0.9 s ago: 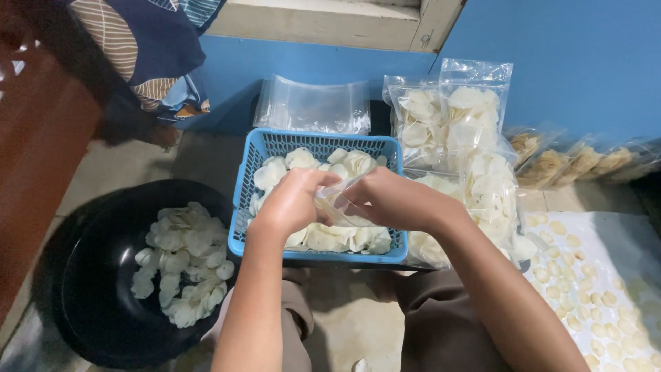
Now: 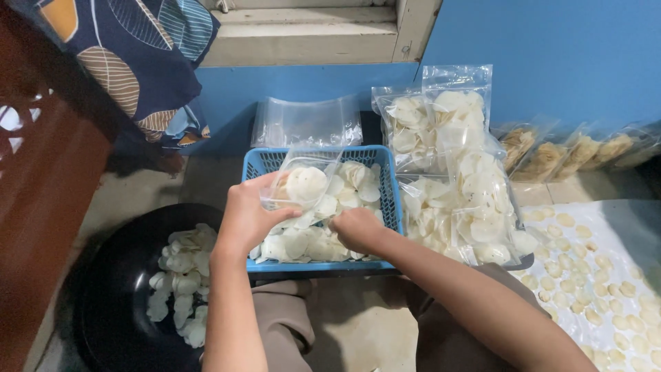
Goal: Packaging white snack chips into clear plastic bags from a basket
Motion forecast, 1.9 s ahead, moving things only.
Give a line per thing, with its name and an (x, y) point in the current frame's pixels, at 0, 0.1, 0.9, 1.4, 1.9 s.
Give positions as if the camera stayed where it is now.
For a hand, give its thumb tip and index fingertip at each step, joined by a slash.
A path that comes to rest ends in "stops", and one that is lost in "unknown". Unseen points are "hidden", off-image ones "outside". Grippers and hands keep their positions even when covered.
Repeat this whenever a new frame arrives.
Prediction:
clear plastic bag partly filled with chips: (306, 186) (303, 185) (345, 205) (341, 212) (342, 210)
left hand: (304, 217)/(285, 176) (305, 215)/(285, 176) (336, 238)/(333, 197) (338, 238)/(340, 193) (340, 235)/(339, 193)
right hand: (342, 235)/(341, 231) (343, 226)/(344, 225) (373, 186)/(366, 184) (362, 205)/(356, 216) (350, 215)/(346, 215)

